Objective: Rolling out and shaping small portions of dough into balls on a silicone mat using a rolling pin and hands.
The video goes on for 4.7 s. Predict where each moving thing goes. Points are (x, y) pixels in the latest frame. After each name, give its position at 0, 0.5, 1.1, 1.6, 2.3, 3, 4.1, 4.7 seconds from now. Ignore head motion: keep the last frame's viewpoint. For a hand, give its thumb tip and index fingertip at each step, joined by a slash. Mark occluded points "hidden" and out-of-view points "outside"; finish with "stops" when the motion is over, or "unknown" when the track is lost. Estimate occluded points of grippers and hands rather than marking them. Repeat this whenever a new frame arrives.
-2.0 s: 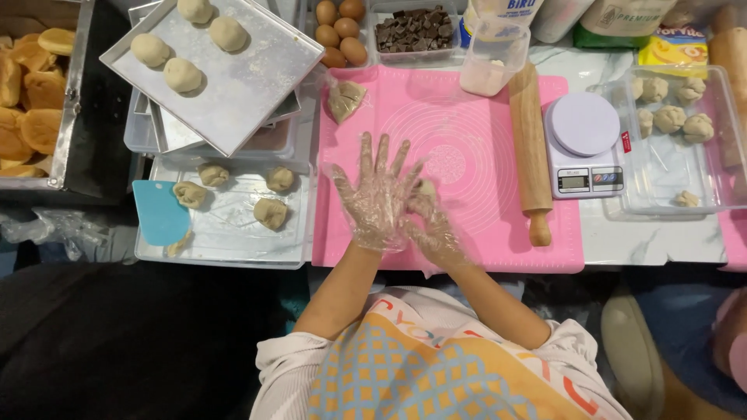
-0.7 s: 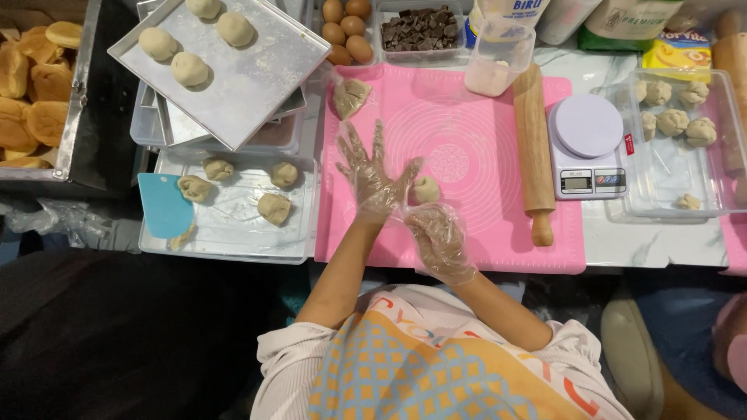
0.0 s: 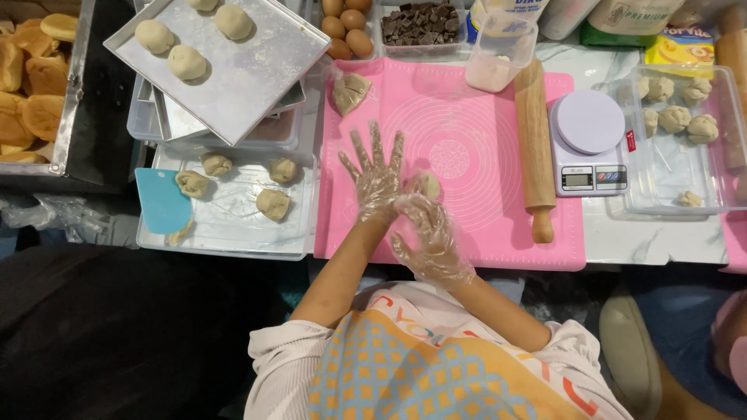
pale dough ball: (427, 187) (427, 187) (402, 192) (412, 193) (424, 191) stops
left hand: (419, 173)/(400, 129) (421, 184)/(414, 143) (383, 188)/(383, 165) (388, 192)/(383, 178) (398, 186)/(400, 172) (400, 179)/(399, 173) (382, 188)/(385, 181) (399, 182)/(377, 173)
right hand: (391, 232)/(398, 209) (385, 248)/(379, 241) (394, 205)/(399, 189) (405, 211)/(406, 185) (497, 50)/(496, 43) (498, 58)/(497, 46) (447, 129)/(450, 127) (435, 173)/(439, 165)

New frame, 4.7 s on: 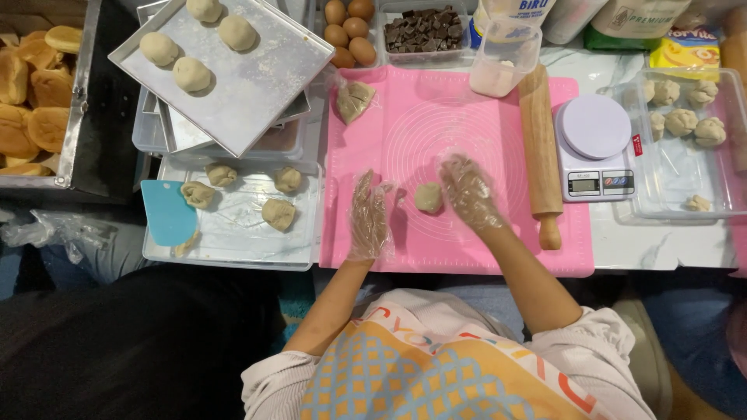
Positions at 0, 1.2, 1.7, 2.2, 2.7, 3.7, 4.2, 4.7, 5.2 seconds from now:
pale dough ball: (428, 197) (436, 184) (431, 186) (410, 194) (417, 194) (409, 208) (411, 209) (404, 204) (410, 213)
left hand: (404, 188)/(383, 180) (397, 192)/(380, 181) (398, 185)/(411, 173) (403, 167)/(408, 181) (401, 169)/(422, 170) (404, 183)/(418, 192) (414, 193)/(418, 196) (409, 188)/(413, 186) (408, 195)/(420, 186)
right hand: (440, 178)/(444, 169) (434, 186)/(444, 157) (420, 198)/(429, 171) (451, 201)/(441, 188) (417, 211)/(432, 187) (415, 222)/(415, 202) (415, 223)/(409, 214) (411, 220)/(416, 209) (410, 223)/(409, 206)

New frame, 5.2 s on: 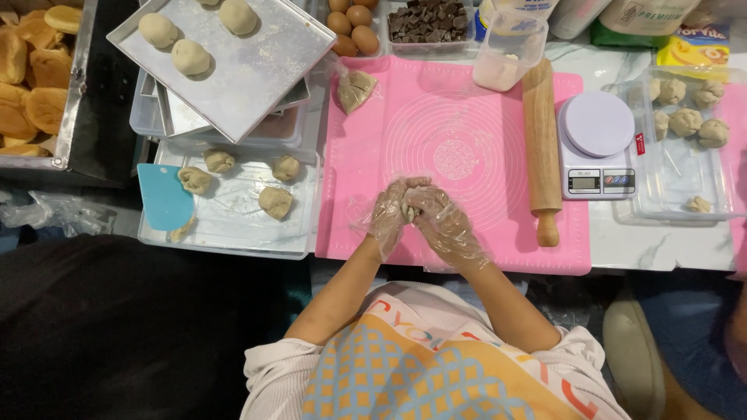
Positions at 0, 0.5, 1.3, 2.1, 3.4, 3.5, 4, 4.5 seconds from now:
left hand: (408, 188)/(421, 179) (387, 175)/(417, 175) (391, 181)/(409, 182) (412, 181)/(415, 180) (396, 178)/(409, 177) (399, 179)/(415, 179) (412, 181)/(420, 181) (393, 178)/(412, 190)
right hand: (409, 216)/(409, 199) (405, 214)/(406, 194) (399, 215)/(407, 202) (401, 215)/(401, 206) (415, 211)/(423, 190) (414, 210)/(422, 193) (404, 215)/(417, 189) (407, 213)/(411, 198)

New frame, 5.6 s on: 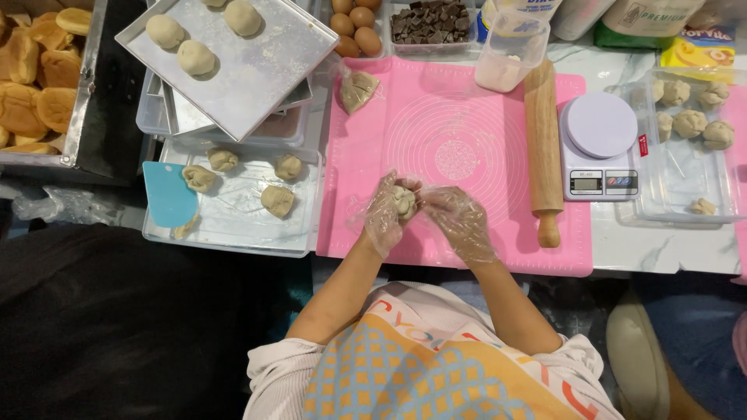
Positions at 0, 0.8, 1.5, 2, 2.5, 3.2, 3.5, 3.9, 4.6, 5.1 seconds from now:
left hand: (395, 172)/(414, 178) (406, 177)/(418, 167) (413, 185)/(426, 182) (392, 177)/(410, 181) (403, 187)/(414, 188) (407, 185)/(422, 185) (406, 178)/(410, 192) (406, 174)/(411, 186) (394, 171)/(416, 180) (401, 176)/(414, 184)
right hand: (423, 213)/(423, 199) (414, 220)/(421, 187) (407, 211)/(415, 195) (419, 216)/(423, 191) (408, 224)/(417, 201) (409, 220)/(412, 216) (421, 215)/(422, 203) (410, 212)/(411, 210) (423, 214)/(417, 202) (407, 212)/(415, 189)

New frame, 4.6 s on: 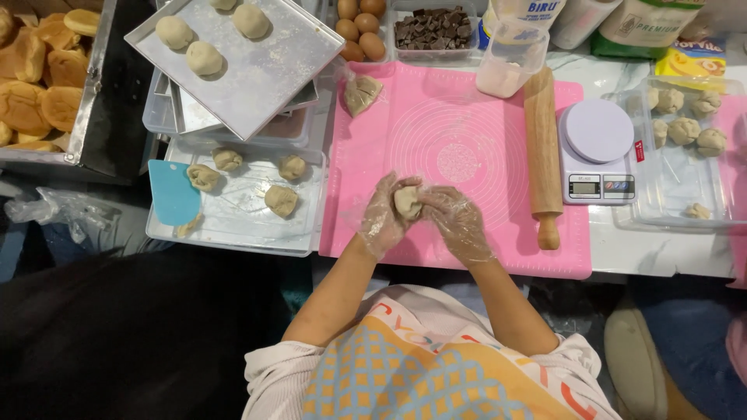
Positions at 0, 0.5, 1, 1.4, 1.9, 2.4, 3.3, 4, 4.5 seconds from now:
pale dough ball: (407, 202) (413, 204) (418, 202) (428, 180) (435, 205) (438, 198) (422, 169) stops
left hand: (396, 171)/(418, 181) (404, 176)/(416, 184) (413, 184)/(411, 192) (415, 166)/(423, 174) (385, 192)/(390, 176) (379, 193)/(387, 174) (461, 219)/(443, 177) (475, 206)/(473, 200) (484, 235)/(480, 240)
right hand: (425, 214)/(419, 202) (408, 213)/(417, 190) (412, 209)/(420, 198) (436, 192)/(436, 174) (439, 198)/(444, 190) (429, 212)/(429, 187) (476, 154)/(472, 129) (542, 140)/(493, 109) (564, 149)/(509, 110)

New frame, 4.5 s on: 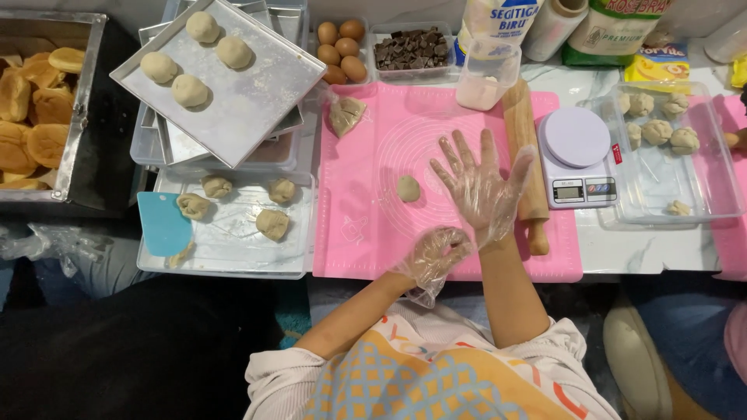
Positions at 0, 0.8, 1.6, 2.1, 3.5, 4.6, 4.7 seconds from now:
pale dough ball: (407, 188) (415, 204) (396, 213) (467, 195) (454, 198) (429, 204) (429, 203)
left hand: (472, 247)/(469, 252) (363, 219)/(354, 199) (372, 216)/(358, 200) (370, 214)/(371, 202) (426, 204)/(429, 179) (414, 198)/(412, 182) (417, 202)/(415, 190)
right hand: (540, 161)/(485, 126) (404, 211)/(397, 181) (373, 219)/(376, 190) (443, 202)/(457, 185) (472, 187)/(459, 169) (431, 209)/(432, 193) (424, 220)/(427, 194)

